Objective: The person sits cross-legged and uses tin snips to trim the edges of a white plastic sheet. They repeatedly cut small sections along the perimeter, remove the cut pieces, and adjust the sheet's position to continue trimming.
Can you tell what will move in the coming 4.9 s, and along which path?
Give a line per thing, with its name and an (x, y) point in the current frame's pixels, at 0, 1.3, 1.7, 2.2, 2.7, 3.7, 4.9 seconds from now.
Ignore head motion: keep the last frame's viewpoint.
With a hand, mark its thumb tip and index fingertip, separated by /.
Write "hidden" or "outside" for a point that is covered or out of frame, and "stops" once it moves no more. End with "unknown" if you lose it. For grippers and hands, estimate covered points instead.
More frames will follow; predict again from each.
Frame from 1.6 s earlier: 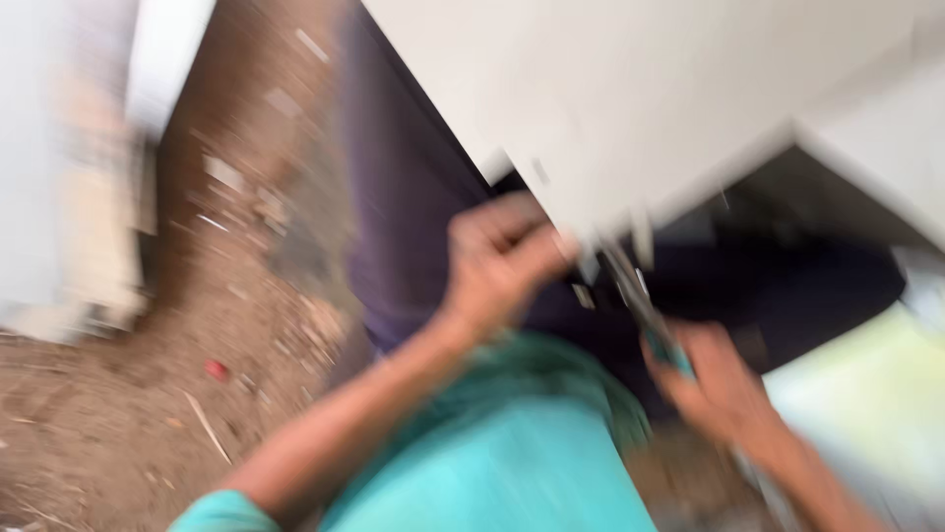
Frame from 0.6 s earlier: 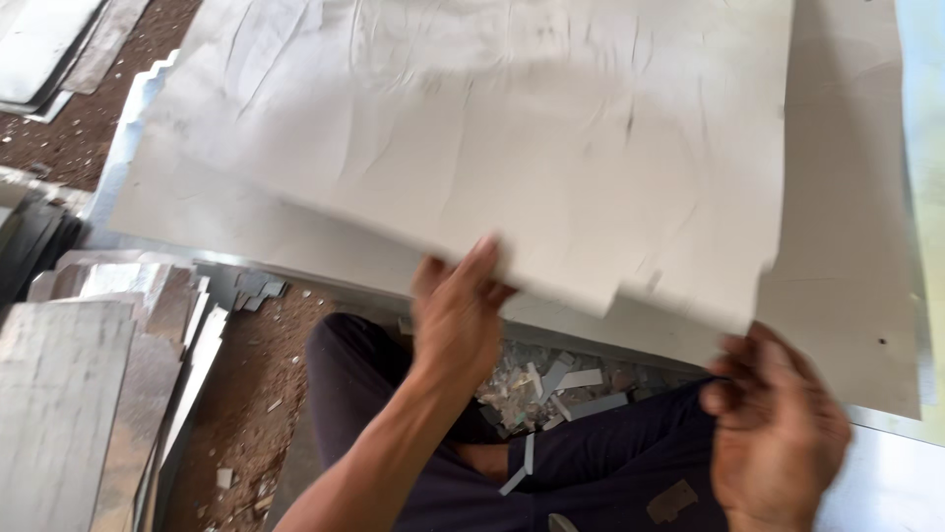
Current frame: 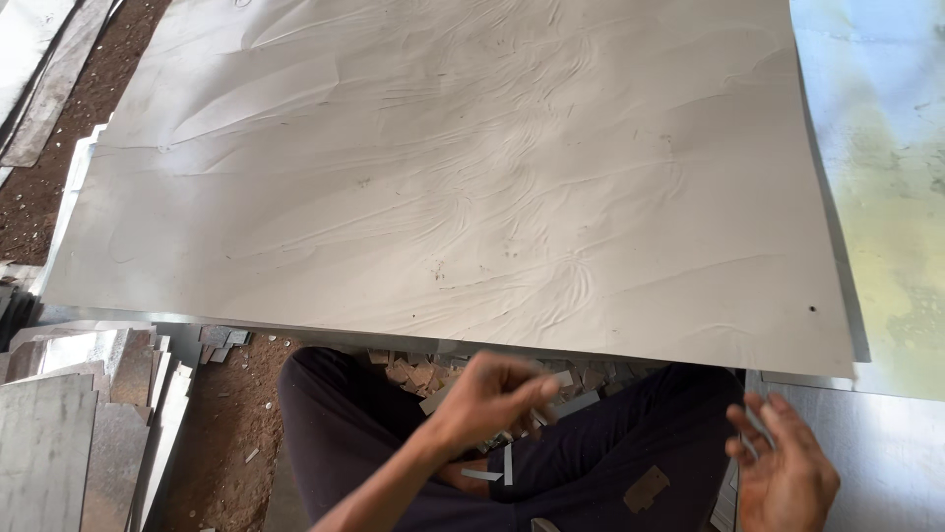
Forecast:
large wrinkled white sheet: (458, 177) (577, 256) (601, 270) (598, 273) (598, 273) (566, 282) (467, 340)
teal-handled tin snips: (545, 525) (545, 525) (545, 525) (545, 525) (545, 525) (545, 525) (568, 496)
small dark metal marking gauge: (645, 488) (778, 469) (708, 435) (844, 489) (781, 456) (644, 468) (644, 468)
left hand: (550, 380)/(554, 386) (642, 381)/(715, 366) (652, 373)/(724, 368) (637, 385)/(713, 378) (636, 377)/(712, 374) (676, 383)/(672, 382) (427, 444)/(427, 403)
right hand: (769, 418)/(764, 405) (783, 476)/(795, 470) (723, 431)/(729, 434) (836, 463)/(827, 460) (771, 430)/(779, 429) outside/(639, 525) outside

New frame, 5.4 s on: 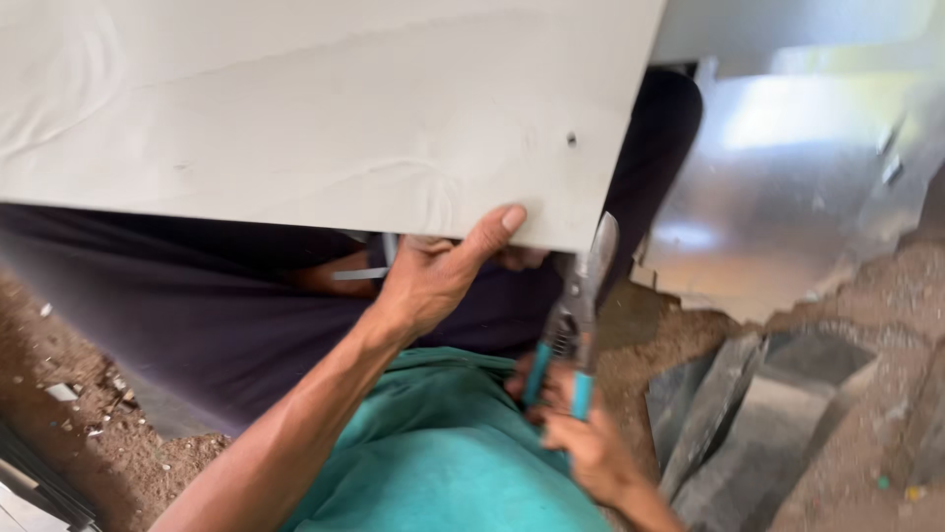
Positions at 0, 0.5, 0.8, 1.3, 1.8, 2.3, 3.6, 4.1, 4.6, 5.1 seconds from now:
large wrinkled white sheet: (325, 111) (403, 101) (398, 116) (386, 127) (380, 95) (475, 51) (272, 197) (244, 220) (273, 187) (328, 92)
teal-handled tin snips: (573, 322) (575, 303) (577, 303) (573, 291) (643, 325) (636, 268) (489, 334) (501, 322) (488, 351) (582, 297)
left hand: (509, 221)/(521, 219) (552, 209)/(557, 202) (545, 238)/(546, 229) (535, 260)/(540, 264) (547, 301)/(536, 255) (655, 177)/(648, 173) (336, 350)/(310, 292) (304, 375)/(293, 308) (311, 356)/(299, 325) (519, 202)/(542, 201)
right hand: (549, 415)/(523, 350) (534, 389)/(520, 349) (526, 379)/(514, 355) (543, 354)/(531, 335) (601, 387)/(592, 375) (580, 355)/(563, 309) (552, 416)/(527, 359) (569, 380)/(578, 371) (530, 401)/(534, 391) (567, 384)/(547, 349)

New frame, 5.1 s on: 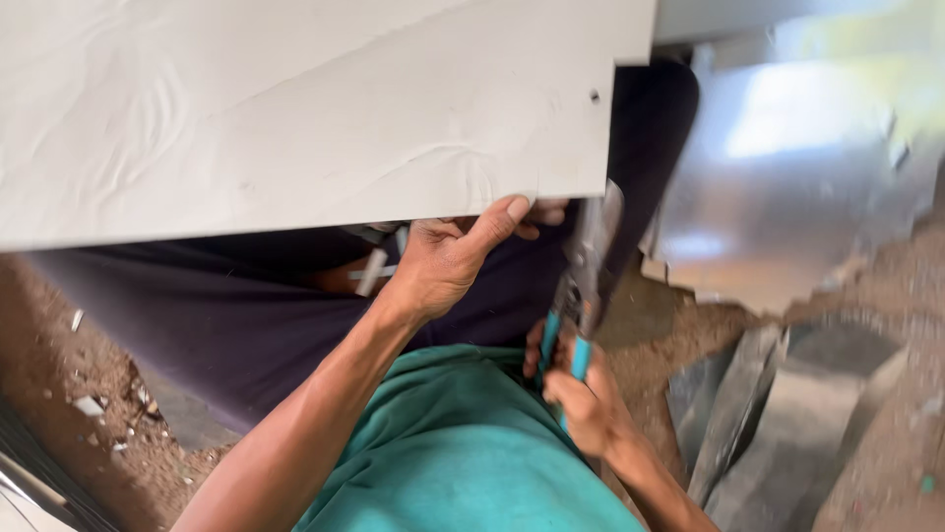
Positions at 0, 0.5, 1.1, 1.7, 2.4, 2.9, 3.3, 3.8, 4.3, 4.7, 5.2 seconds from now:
large wrinkled white sheet: (310, 106) (349, 95) (323, 134) (319, 128) (280, 133) (273, 130) (297, 152) (206, 242) (182, 260) (184, 241) (117, 249)
teal-handled tin snips: (579, 296) (589, 275) (539, 299) (541, 268) (564, 253) (596, 306) (624, 346) (433, 355) (401, 328) (400, 338) (466, 248)
left hand: (512, 206)/(534, 203) (391, 178)/(402, 170) (374, 224)/(398, 222) (398, 200)/(412, 187) (480, 130)/(478, 142) (502, 258)/(479, 163) (1, 364)/(49, 333) (250, 327)/(264, 307) (216, 340)/(235, 314) (367, 258)/(382, 242) (301, 232)/(310, 225)
right hand: (570, 383)/(547, 349) (574, 370)/(559, 356) (584, 393)/(560, 358) (580, 364)/(575, 343) (566, 327)/(582, 302) (578, 358)/(571, 344) (582, 360)/(572, 344) (524, 410)/(504, 380) (505, 358)/(507, 347) (430, 422)/(424, 400) (559, 310)/(567, 307)

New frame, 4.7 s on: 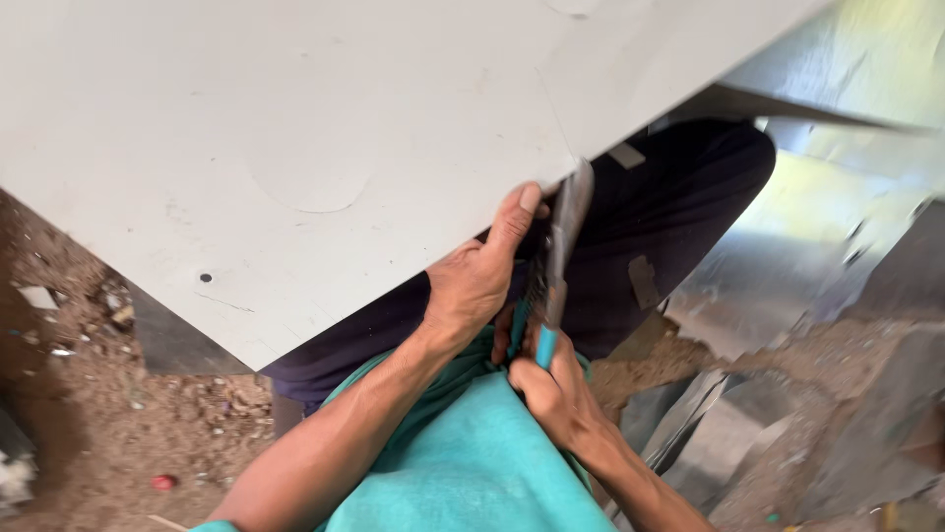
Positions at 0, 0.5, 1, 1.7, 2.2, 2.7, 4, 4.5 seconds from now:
large wrinkled white sheet: (347, 126) (301, 110) (361, 103) (338, 89) (359, 179) (404, 72) (387, 40) (429, 97)
teal-handled tin snips: (546, 281) (607, 217) (606, 368) stops
small dark metal marking gauge: (644, 281) (644, 281) (644, 281) (644, 281) (644, 281) (669, 263) (672, 167) hidden
left hand: (534, 195)/(538, 185) (494, 150)/(482, 147) (546, 211)/(519, 180) (138, 282)/(143, 272) (179, 391)/(185, 399) (535, 239)/(525, 241) (532, 219)/(530, 256) (544, 212)/(543, 227)
right hand: (522, 371)/(511, 351) (637, 296)/(643, 295) (608, 320)/(608, 294) (531, 184)/(509, 141) (518, 289)/(515, 293) (668, 253)/(686, 233) (682, 162)/(691, 137) (704, 194)/(674, 191)

